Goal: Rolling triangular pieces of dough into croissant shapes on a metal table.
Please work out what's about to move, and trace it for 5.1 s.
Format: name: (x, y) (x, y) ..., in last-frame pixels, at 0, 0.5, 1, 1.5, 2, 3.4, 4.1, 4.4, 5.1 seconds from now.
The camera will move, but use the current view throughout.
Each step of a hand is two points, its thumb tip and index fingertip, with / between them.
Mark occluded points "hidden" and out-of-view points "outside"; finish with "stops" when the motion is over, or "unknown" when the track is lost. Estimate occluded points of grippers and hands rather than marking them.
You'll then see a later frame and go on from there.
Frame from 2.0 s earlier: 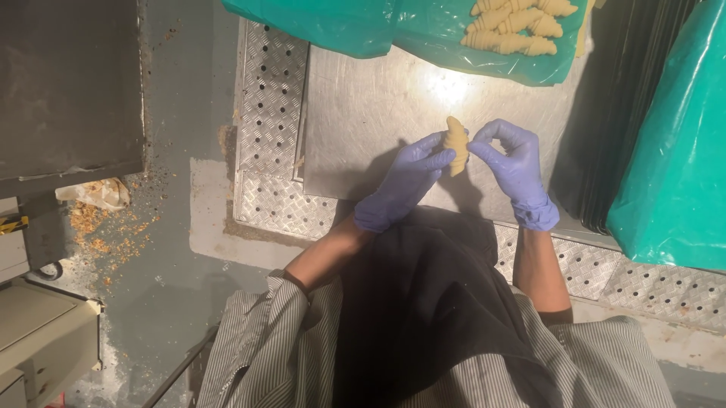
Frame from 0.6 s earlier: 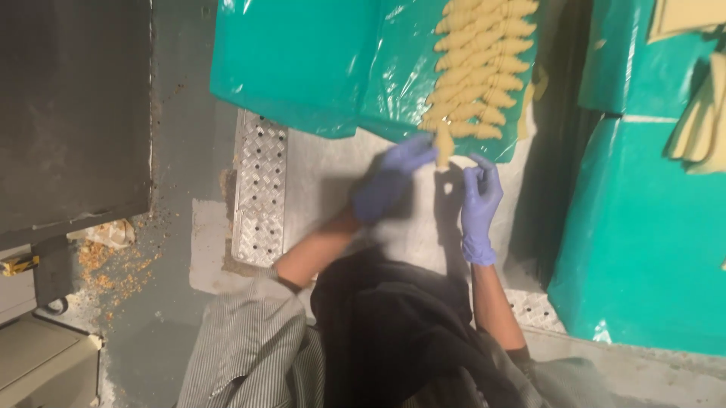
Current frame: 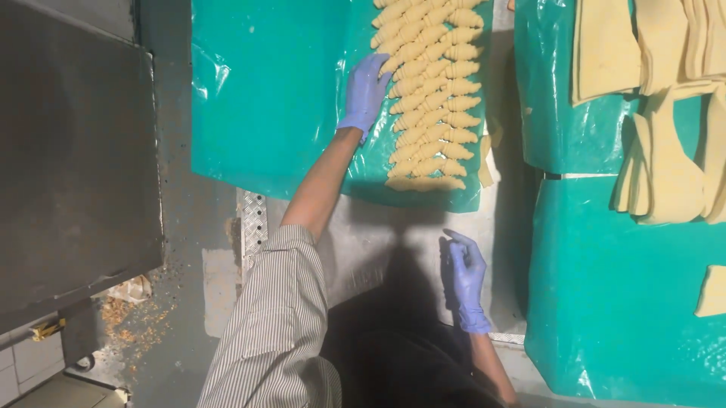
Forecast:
pale croissant dough piece: (714, 291) (714, 291) outside outside (411, 288) (372, 260) (374, 230) stops
left hand: (390, 74)/(386, 55) (380, 80)/(369, 57) (383, 243)/(394, 238) (393, 275)/(400, 272) (403, 321)/(421, 302) (388, 327)/(383, 289) (391, 316)/(385, 277) stops
right hand: (449, 244)/(448, 233) (483, 278)/(483, 289) outside outside (415, 316)/(430, 287) (364, 260)/(359, 259) (358, 188)/(354, 192) (357, 160)/(354, 164) (361, 123)/(355, 128)

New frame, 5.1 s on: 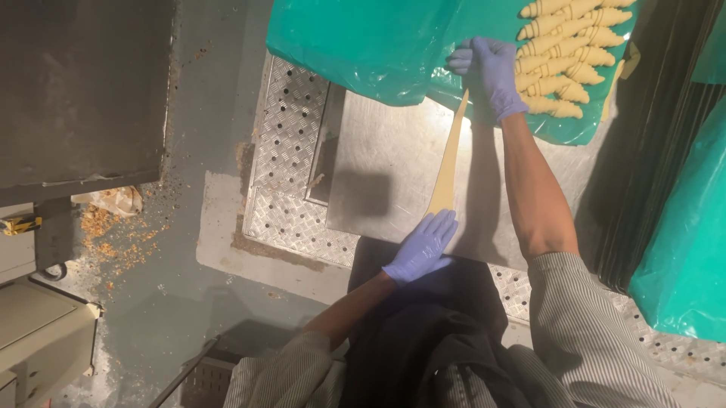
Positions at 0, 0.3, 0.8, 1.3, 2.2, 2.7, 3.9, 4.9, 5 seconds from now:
pale croissant dough piece: (449, 164) (449, 176) (449, 190) stops
left hand: (453, 262)/(455, 219) (439, 250)/(439, 221) (420, 240)/(423, 234) (425, 235)/(421, 232) (431, 250)/(422, 242) (435, 242)/(430, 237) (432, 234)/(427, 231) (434, 235)/(434, 228) (434, 235)/(434, 227)
right hand: (475, 37)/(462, 44) (483, 155)/(488, 142) (458, 249)/(455, 237) (449, 241)/(449, 236) (442, 254)/(448, 242) (441, 244)/(450, 240) (442, 242)/(445, 233) (440, 236)/(442, 226) (439, 236)/(442, 227)

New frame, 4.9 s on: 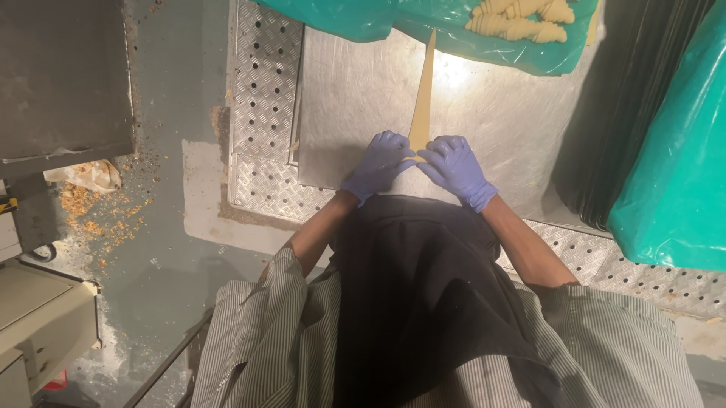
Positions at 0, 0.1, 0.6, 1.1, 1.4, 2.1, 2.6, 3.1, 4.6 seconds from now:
pale croissant dough piece: (422, 117) (422, 117) (421, 117) (420, 116) (419, 117) (420, 119) (448, 131) (463, 146) (476, 161)
left hand: (414, 164)/(414, 158) (414, 163)/(415, 156) (414, 158)/(416, 149) (415, 152)/(415, 140) (415, 151)/(414, 136) (420, 135)/(423, 113) (436, 138)/(449, 127) (454, 161)/(465, 140) (465, 169)/(479, 147)
right hand: (421, 165)/(422, 154) (420, 166)/(422, 155) (420, 160)/(420, 147) (419, 152)/(420, 140) (419, 151)/(420, 135) (426, 137)/(436, 113) (447, 143)/(447, 102) (463, 165)/(466, 118) (486, 169)/(497, 115)

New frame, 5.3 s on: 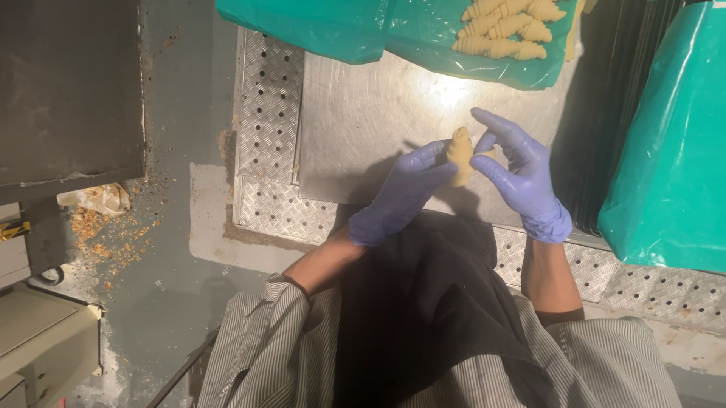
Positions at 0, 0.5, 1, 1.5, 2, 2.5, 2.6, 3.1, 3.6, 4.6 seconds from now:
pale croissant dough piece: (459, 156) (459, 155) (461, 156) (457, 155) (457, 155) (457, 150) (456, 148) (469, 143) (497, 107) outside
left hand: (450, 167)/(463, 144) (452, 167)/(464, 147) (454, 169)/(467, 144) (451, 165)/(463, 145) (451, 163)/(459, 135) (451, 161)/(457, 135) (450, 158)/(458, 136) (457, 158)/(474, 145) (472, 133)/(478, 114) outside
right hand: (470, 161)/(478, 114) (466, 164)/(473, 116) (471, 158)/(483, 111) (467, 157)/(478, 110) (468, 156)/(481, 110) (467, 156)/(481, 110) (465, 157)/(477, 111) (476, 146)/(486, 105) (488, 117)/(494, 85) (518, 108)/(514, 97)

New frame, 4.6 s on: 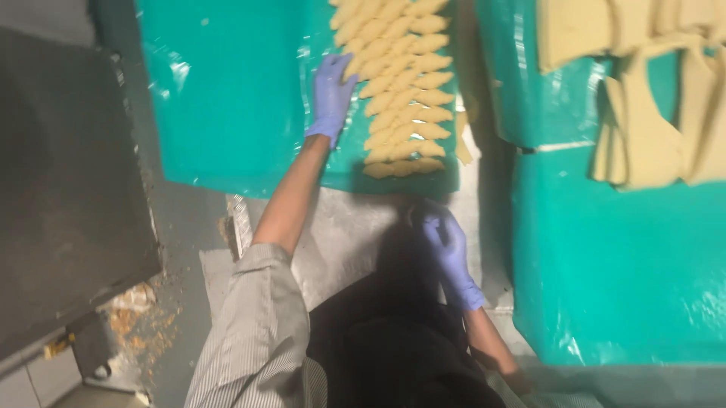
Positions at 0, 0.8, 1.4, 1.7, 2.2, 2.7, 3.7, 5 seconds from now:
flat dough triangle: hidden outside outside (518, 291) (399, 304) (509, 250) (353, 253) (358, 228)
flat dough triangle: hidden outside outside (512, 309) (408, 314) outside (597, 258) hidden
left hand: (356, 78)/(350, 56) (365, 207)/(380, 197) (435, 254)/(440, 243) (513, 385)/(518, 332) (392, 366)/(408, 302) (480, 271)/(518, 275) (341, 261)/(358, 248) (383, 283)/(369, 249)
right hand: (426, 220)/(424, 207) outside outside (508, 322)/(520, 303) (409, 333)/(411, 314) outside (359, 285)/(360, 277) (348, 228)/(344, 228)

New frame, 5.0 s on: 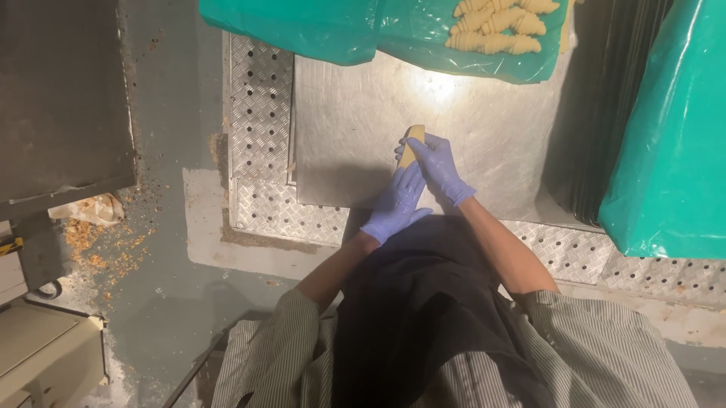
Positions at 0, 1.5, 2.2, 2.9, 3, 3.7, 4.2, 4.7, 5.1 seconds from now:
flat dough triangle: (412, 147) (413, 95) (415, 116) (409, 132) stops
left hand: (431, 211)/(422, 171) (433, 203)/(426, 160) (399, 188)/(403, 168) (389, 188)/(396, 180) (392, 186)/(396, 180) (408, 178)/(409, 157) (405, 189)/(404, 180) (409, 182)/(403, 180) (406, 178)/(401, 163)
right hand: (411, 140)/(402, 142) outside (442, 185)/(436, 166) (431, 181)/(426, 178) (429, 183)/(424, 179) (419, 176)/(417, 166) (422, 187)/(422, 176) (417, 181)/(424, 175) (415, 186)/(417, 178)

